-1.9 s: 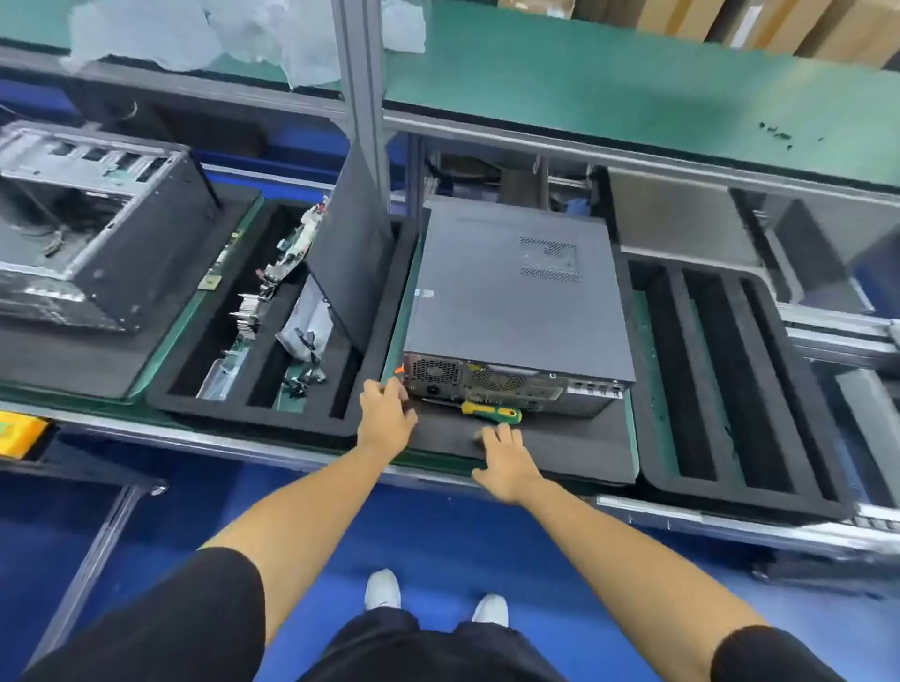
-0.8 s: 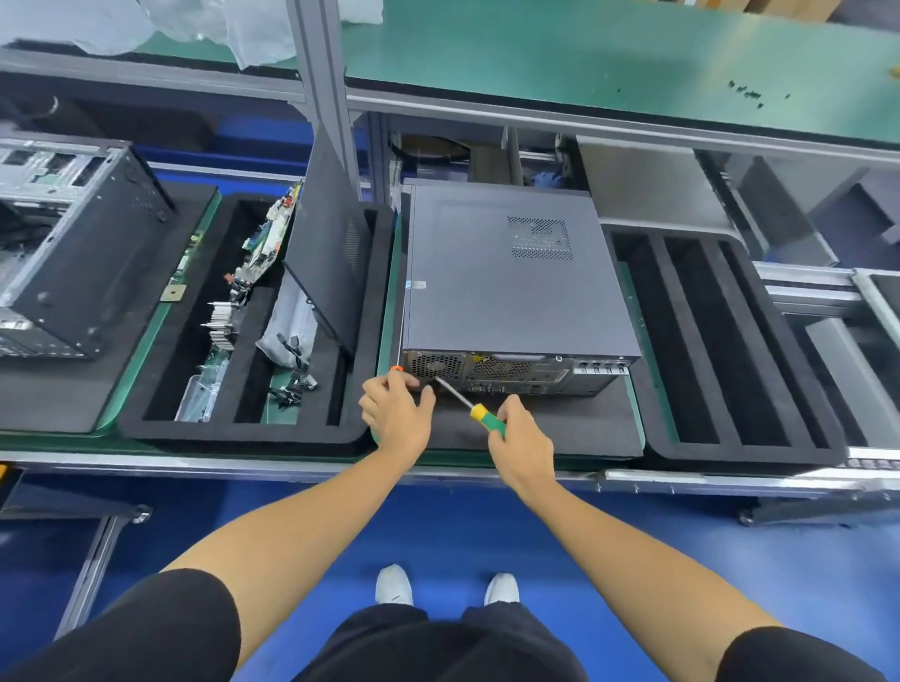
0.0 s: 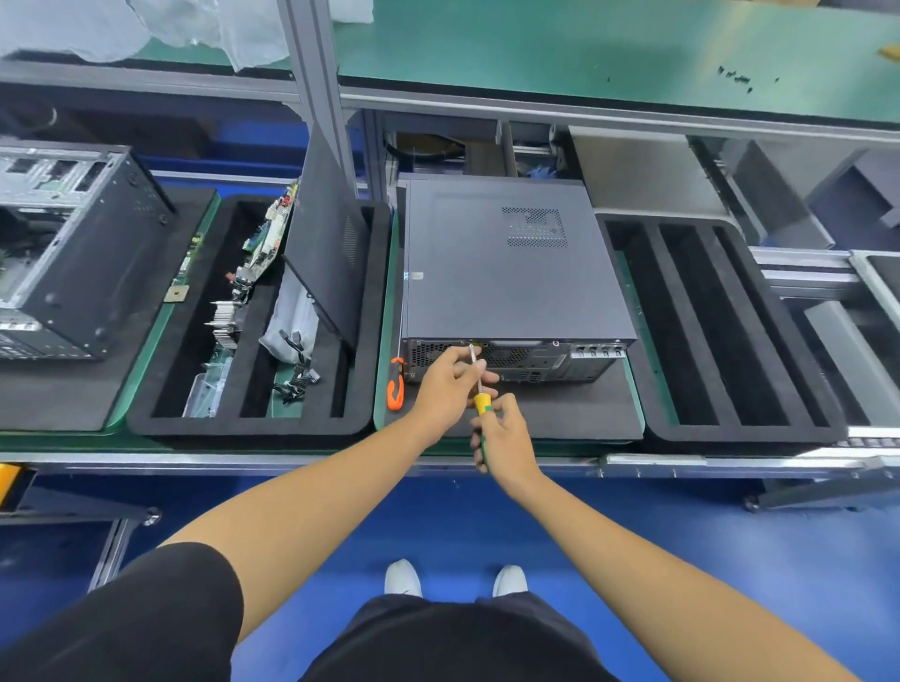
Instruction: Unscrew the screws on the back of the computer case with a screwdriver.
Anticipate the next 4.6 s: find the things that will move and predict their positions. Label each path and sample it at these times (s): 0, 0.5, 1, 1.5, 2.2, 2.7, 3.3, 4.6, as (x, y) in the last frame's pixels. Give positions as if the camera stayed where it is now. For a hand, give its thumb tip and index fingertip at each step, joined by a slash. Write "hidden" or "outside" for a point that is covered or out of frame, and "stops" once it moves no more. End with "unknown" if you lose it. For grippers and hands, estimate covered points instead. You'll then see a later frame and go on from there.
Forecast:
right hand: (484, 413)/(483, 418) (477, 407)/(475, 417) (470, 416)/(451, 430) (466, 416)/(466, 424) (466, 414)/(487, 425) (476, 409)/(454, 421) (467, 408)/(479, 415) (481, 407)/(456, 415)

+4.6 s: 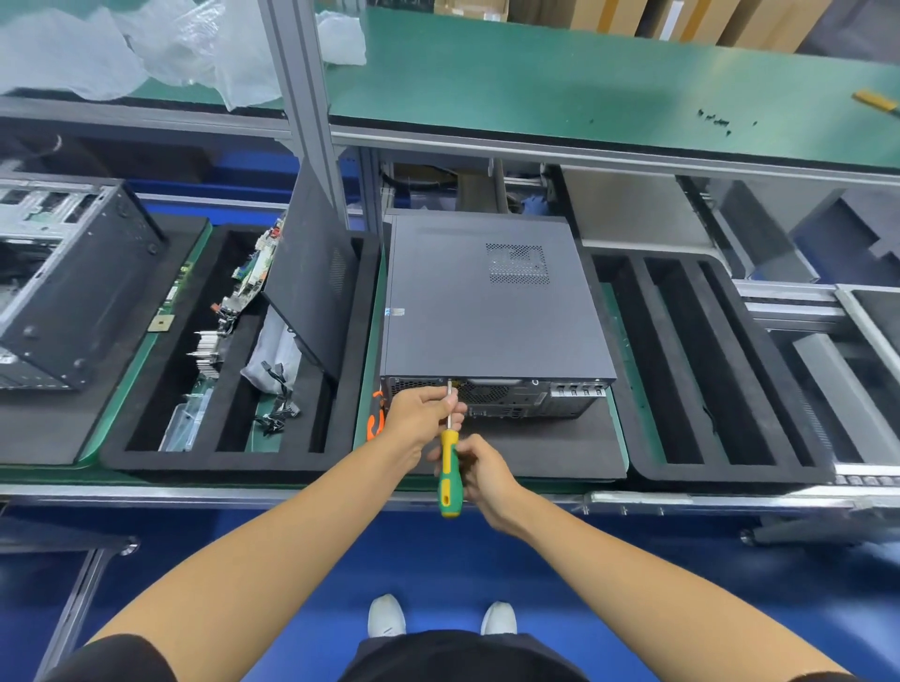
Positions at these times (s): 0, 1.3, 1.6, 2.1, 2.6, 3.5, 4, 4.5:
green and yellow screwdriver: (450, 447) (449, 451) (451, 449) (453, 452) (463, 453) (517, 467) (528, 466) (558, 452)
left hand: (453, 399)/(459, 395) (463, 398)/(451, 395) (457, 402)/(455, 396) (454, 383)/(458, 388) (450, 382)/(454, 388) (461, 431)/(449, 431) (511, 409)/(513, 423) (554, 391)/(563, 387)
right hand: (458, 447)/(432, 455) (442, 449)/(446, 448) (441, 449)/(436, 454) (449, 452)/(455, 453) (452, 461)/(453, 449) (510, 482)/(520, 472) (519, 478)/(518, 464) (548, 457)/(549, 448)

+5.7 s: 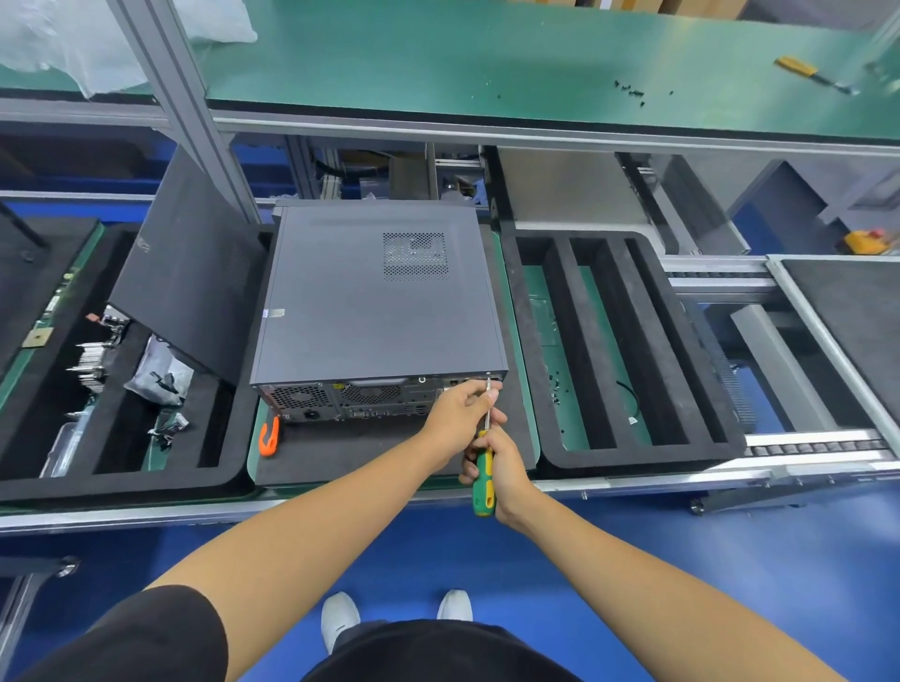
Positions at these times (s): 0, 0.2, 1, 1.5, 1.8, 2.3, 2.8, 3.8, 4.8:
green and yellow screwdriver: (484, 449) (486, 447) (489, 447) (494, 441) (495, 437) (494, 440) (492, 440) (497, 442) (500, 440)
right hand: (475, 450)/(472, 443) (476, 447)/(473, 441) (476, 443)/(477, 437) (485, 433)/(478, 409) (481, 434)/(491, 436) (495, 442)/(473, 460) (488, 442)/(481, 452) (487, 435)/(497, 446) (482, 446)/(486, 446)

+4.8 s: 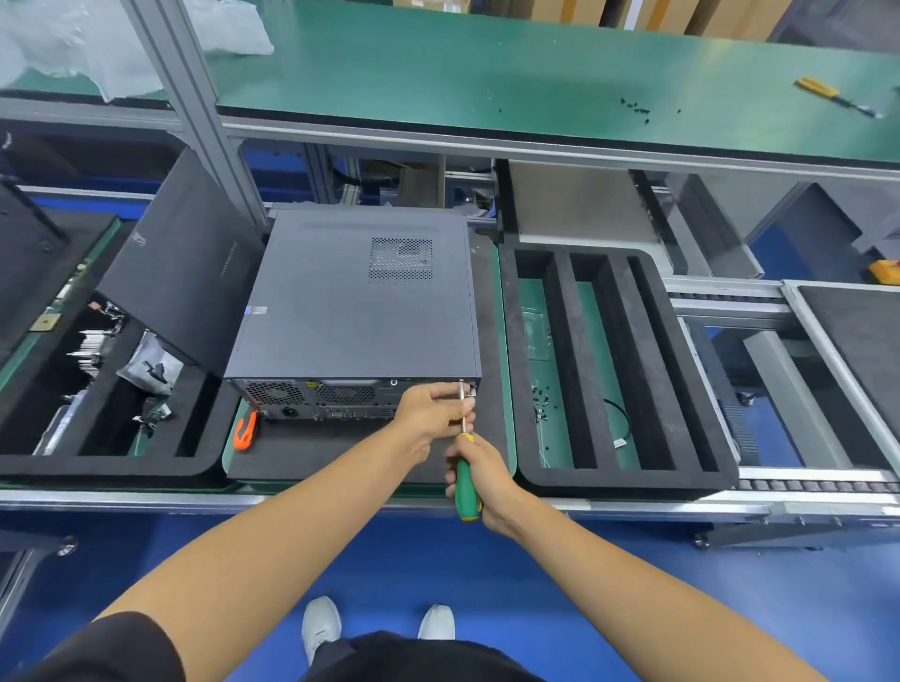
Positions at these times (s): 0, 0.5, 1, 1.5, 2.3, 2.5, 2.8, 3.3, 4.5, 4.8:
green and yellow screwdriver: (465, 450) (465, 449) (461, 450) (460, 449) (462, 449) (465, 449) (472, 453) (474, 451) (401, 460) (391, 455)
left hand: (473, 407)/(469, 394) (467, 398)/(471, 392) (471, 405)/(469, 396) (466, 393)/(464, 393) (461, 404)/(465, 395) (473, 398)/(465, 395) (474, 407)/(464, 393) (466, 382)/(468, 389) (339, 415)/(341, 417) (326, 430)/(324, 431)
right hand: (447, 454)/(450, 455) (458, 448)/(455, 457) (450, 451)/(446, 459) (454, 448)/(450, 457) (464, 449)/(449, 452) (458, 450)/(461, 452) (454, 450)/(460, 447) (464, 441)/(454, 448) (385, 455)/(384, 469) (382, 453)/(381, 466)

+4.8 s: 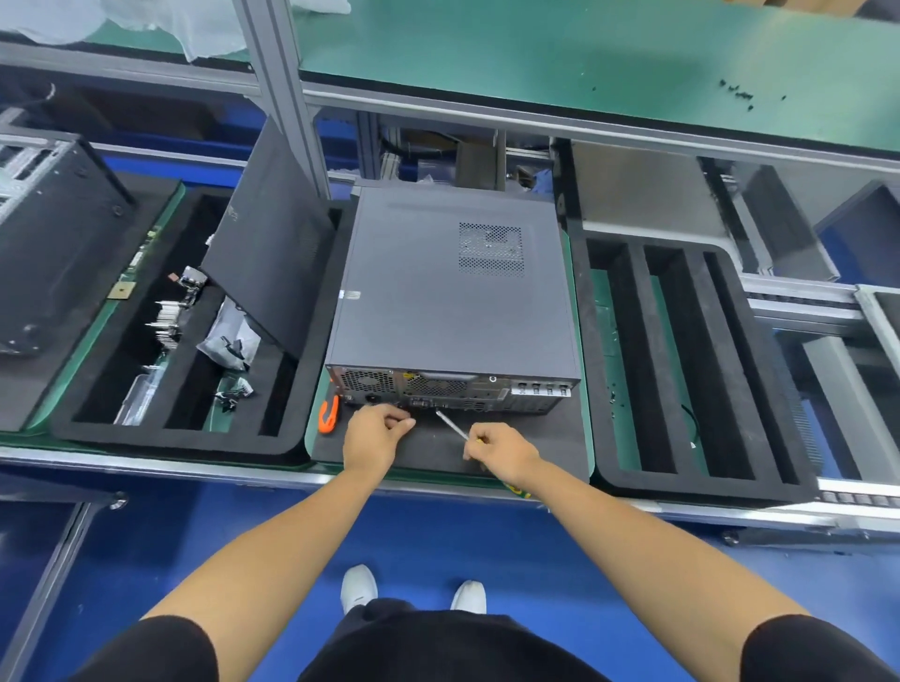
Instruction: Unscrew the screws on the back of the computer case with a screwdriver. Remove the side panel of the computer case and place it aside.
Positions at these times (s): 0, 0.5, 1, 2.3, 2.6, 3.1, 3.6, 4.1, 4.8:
green and yellow screwdriver: (474, 447) (483, 444) (510, 441) (656, 406) (629, 404) (560, 413) stops
left hand: (411, 419)/(408, 419) (415, 419)/(404, 415) (453, 438)/(453, 444) (614, 409)/(629, 386) (589, 416)/(597, 399) (484, 423)/(501, 408) (445, 410)/(451, 394) (430, 370)/(435, 385) (435, 358)/(437, 382)
right hand: (470, 446)/(470, 460) (479, 446)/(488, 453) (515, 444)/(518, 457) (659, 410)/(655, 417) (630, 402)/(627, 399) (572, 389)/(571, 373) (583, 402)/(580, 381) (505, 407)/(506, 400) (447, 376)/(445, 379)

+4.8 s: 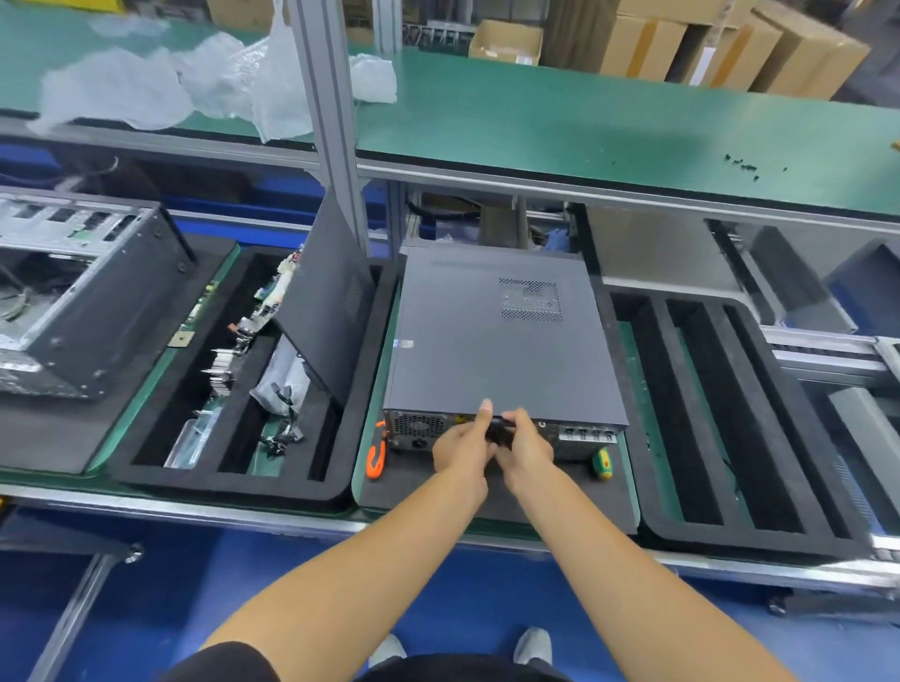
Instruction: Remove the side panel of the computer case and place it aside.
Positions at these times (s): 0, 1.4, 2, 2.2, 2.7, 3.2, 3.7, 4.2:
dark gray vented computer side panel: (501, 335) (503, 331) (541, 331) (546, 327) (544, 308) (598, 255) (710, 281) (798, 318)
left hand: (487, 403)/(489, 427) (487, 387)/(479, 377) (567, 378)/(545, 367) (574, 372)/(556, 360) (557, 338)/(526, 327) (619, 282)/(621, 277) (747, 318)/(715, 291) (842, 352)/(804, 306)
right hand: (497, 421)/(496, 424) (531, 405)/(522, 394) (616, 388)/(603, 375) (622, 384)/(609, 370) (606, 355)/(599, 348) (678, 322)/(682, 351) (796, 241)/(779, 254) (802, 279)/(799, 275)

